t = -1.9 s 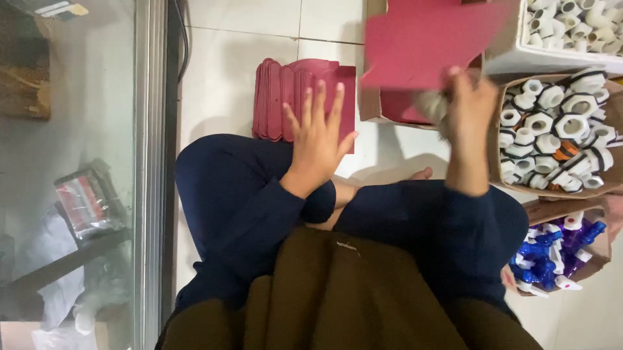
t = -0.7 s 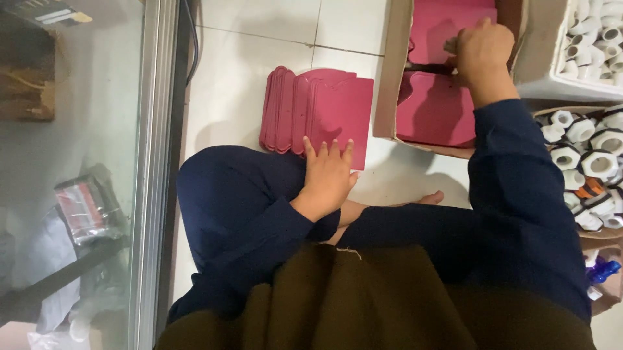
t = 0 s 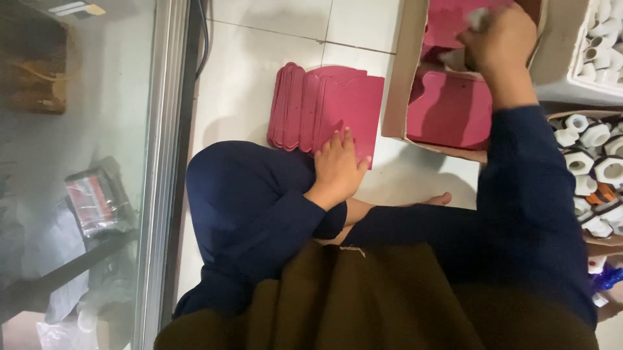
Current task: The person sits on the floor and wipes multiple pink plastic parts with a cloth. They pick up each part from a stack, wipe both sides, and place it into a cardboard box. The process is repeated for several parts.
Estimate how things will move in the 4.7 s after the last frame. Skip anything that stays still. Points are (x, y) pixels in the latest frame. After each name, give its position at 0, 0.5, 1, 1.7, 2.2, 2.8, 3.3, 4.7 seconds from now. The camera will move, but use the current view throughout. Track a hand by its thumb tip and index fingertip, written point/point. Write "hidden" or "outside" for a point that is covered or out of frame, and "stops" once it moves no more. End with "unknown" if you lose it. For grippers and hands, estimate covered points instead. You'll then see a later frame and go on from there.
beige wiping cloth: (465, 41) (489, 127) (468, 137) (387, 134) (384, 114) (469, 96) (386, 117) (383, 131)
flat pink plastic scraper: (351, 117) (359, 122) (361, 125) (405, 118) (411, 116) (409, 146) (409, 138) (389, 103)
left hand: (368, 157)/(347, 129) (360, 134)/(326, 121) (353, 125)/(349, 127) (376, 127)/(390, 109) (362, 115)/(395, 109) (374, 138)/(377, 157) (361, 129)/(381, 112) (336, 105)/(364, 107)
right hand: (456, 32)/(486, 27) (517, 95)/(497, 101) (499, 109)/(479, 115) (370, 154)/(407, 110) (355, 148)/(365, 112) (446, 120)/(462, 85) (368, 149)/(369, 121) (365, 157)/(370, 131)

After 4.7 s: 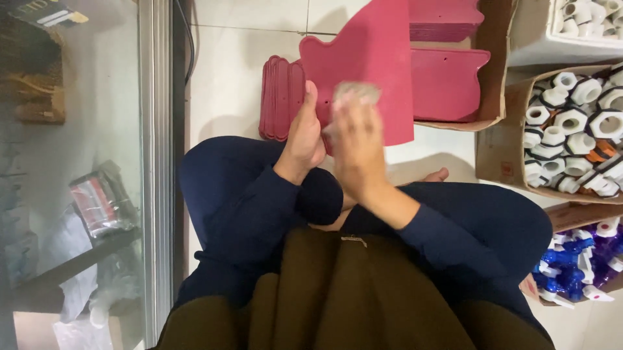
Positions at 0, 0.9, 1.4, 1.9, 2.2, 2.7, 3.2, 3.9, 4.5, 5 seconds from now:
beige wiping cloth: (354, 99) (466, 48) (442, 134) (410, 158) (349, 106) (390, 84) (478, 58) (413, 58) (397, 58) (424, 64)
flat pink plastic scraper: (362, 76) (384, 110) (397, 130) (376, 140) (373, 80) (384, 100) (393, 107) (379, 107) (374, 104) (384, 107)
left hand: (308, 81)/(337, 82) (329, 90)/(358, 88) (310, 79)/(354, 119) (349, 113)/(364, 96) (327, 84)/(351, 85) (344, 102)/(368, 87) (343, 102)/(363, 94) (345, 105)/(362, 98) (341, 102)/(345, 94) (353, 115)/(362, 124)
right hand: (341, 128)/(341, 101) (460, 63)/(471, 36) (416, 136)/(417, 134) (417, 159)/(393, 147) (344, 108)/(344, 106) (351, 127)/(376, 77) (494, 52)/(479, 30) (395, 92)/(407, 57) (387, 89)/(406, 54) (414, 85)/(427, 55)

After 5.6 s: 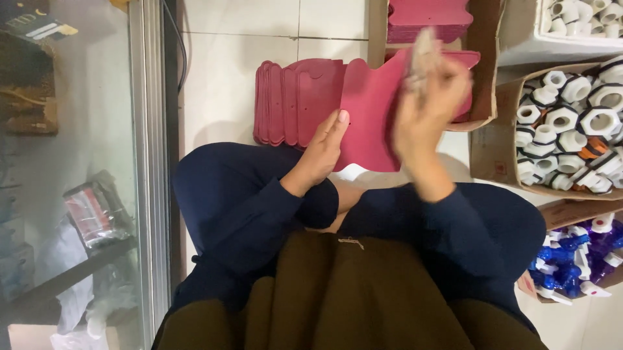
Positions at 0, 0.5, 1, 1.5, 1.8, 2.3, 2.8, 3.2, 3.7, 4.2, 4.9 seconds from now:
beige wiping cloth: (422, 58) (359, 91) (392, 74) (329, 121) (351, 102) (413, 74) (375, 117) (486, 61) (473, 20) (435, 24) (441, 14)
flat pink plastic scraper: (378, 113) (386, 114) (351, 87) (323, 68) (309, 65) (362, 101) (378, 78) (480, 0) outside outside (428, 11)
left hand: (344, 116)/(364, 107) (340, 104)/(358, 103) (307, 83)/(329, 76) (275, 72)/(295, 62) (258, 69)/(274, 49) (316, 89)/(314, 86) (345, 115)/(370, 84) (352, 117)/(340, 69) (353, 116)/(345, 74) (351, 115)/(345, 74) (343, 109)/(317, 97)
right hand: (415, 87)/(430, 65) (358, 118)/(351, 92) (385, 106)/(382, 75) (332, 143)/(319, 121) (357, 126)/(349, 103) (418, 97)/(413, 69) (378, 99)/(389, 122) (498, 21)/(499, 51) (455, 15)/(473, 21) (433, 19)/(441, 16) outside/(447, 13)

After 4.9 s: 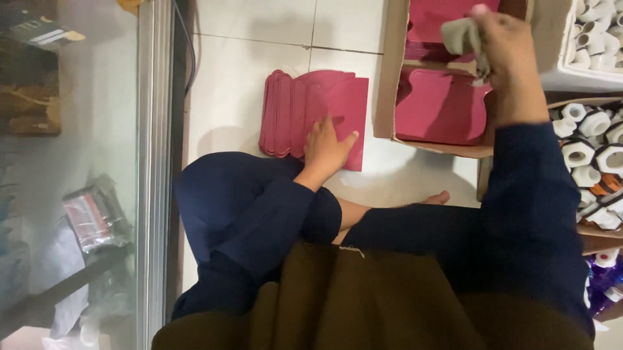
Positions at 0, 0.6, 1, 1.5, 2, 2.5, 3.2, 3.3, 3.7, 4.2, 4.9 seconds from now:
beige wiping cloth: (465, 41) (479, 112) (478, 112) (445, 118) (371, 134) (428, 95) (406, 117) (411, 118) (542, 94) (402, 116) (351, 143)
flat pink plastic scraper: (339, 115) (349, 128) (349, 130) (352, 117) (388, 113) (385, 137) (403, 143) (405, 146) (401, 141) (415, 151) (374, 106)
left hand: (356, 131)/(329, 114) (342, 124)/(314, 122) (336, 120)/(329, 126) (339, 119)/(333, 119) (357, 121)/(383, 123) (355, 131)/(378, 131) (365, 139)/(386, 129) (368, 141)/(388, 133) (358, 136)/(380, 137) (372, 139)/(392, 138) (329, 113)/(367, 124)
right hand: (474, 13)/(472, 40) (497, 117)/(483, 98) (496, 113)/(487, 98) (440, 121)/(447, 106) (345, 160)/(361, 121) (429, 119)/(426, 86) (406, 136)/(393, 109) (417, 139)/(405, 108) (523, 119)/(537, 82) (393, 139)/(382, 114) (357, 162)/(339, 141)

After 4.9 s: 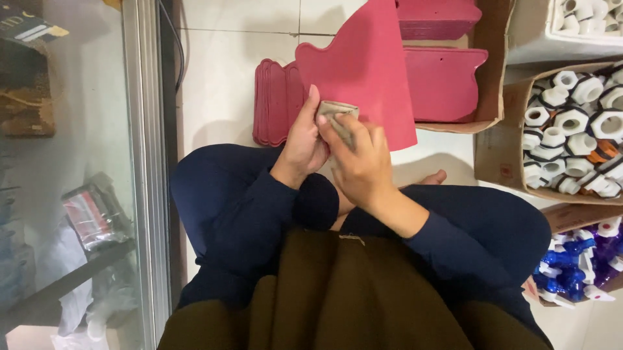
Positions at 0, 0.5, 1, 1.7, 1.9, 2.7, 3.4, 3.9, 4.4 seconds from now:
beige wiping cloth: (338, 117) (333, 124) (398, 80) (477, 107) (410, 161) (345, 107) (515, 44) (379, 89) (415, 68)
flat pink plastic scraper: (360, 80) (332, 61) (356, 75) (405, 99) (365, 148) (368, 84) (393, 116) (399, 123) (365, 101)
left hand: (315, 90)/(354, 98) (274, 62)/(321, 60) (305, 80)/(340, 67) (320, 82)/(346, 95) (319, 83)/(354, 124) (320, 86)/(357, 88) (345, 102)/(373, 109) (366, 113)/(377, 99) (321, 101)/(348, 103)
right hand: (345, 136)/(325, 116) (340, 145)/(322, 128) (403, 108)/(391, 75) (434, 100)/(454, 104) (411, 176)/(397, 159) (336, 127)/(334, 102) (496, 56)/(498, 41) (373, 103)/(366, 80) (411, 91)/(408, 63)

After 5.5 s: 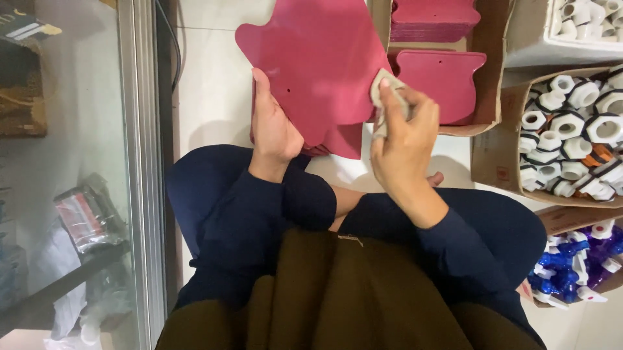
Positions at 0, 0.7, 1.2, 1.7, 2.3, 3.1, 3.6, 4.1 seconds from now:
beige wiping cloth: (386, 95) (476, 98) (405, 126) (503, 69) (466, 32) (441, 34) (455, 43) (423, 94)
flat pink plastic scraper: (319, 64) (360, 79) (382, 86) (473, 15) outside outside (439, 6) (439, 6)
flat pink plastic scraper: (343, 98) (343, 98) (343, 98) (343, 98) (343, 98) (343, 98) (332, 110) (341, 117)
left hand: (256, 70)/(290, 48) (336, 104)/(340, 108) (370, 118)/(374, 86) (365, 108)/(337, 61) (356, 97)/(337, 56) (340, 87)/(319, 50) (319, 87)/(299, 91) (329, 103)/(307, 105)
right hand: (392, 124)/(384, 82) (449, 84)/(451, 95) (386, 106)/(387, 131) (535, 36)/(529, 73) (465, 11)/(475, 18) (438, 25)/(440, 20) (478, 1)/(447, 26) (426, 90)/(412, 83)

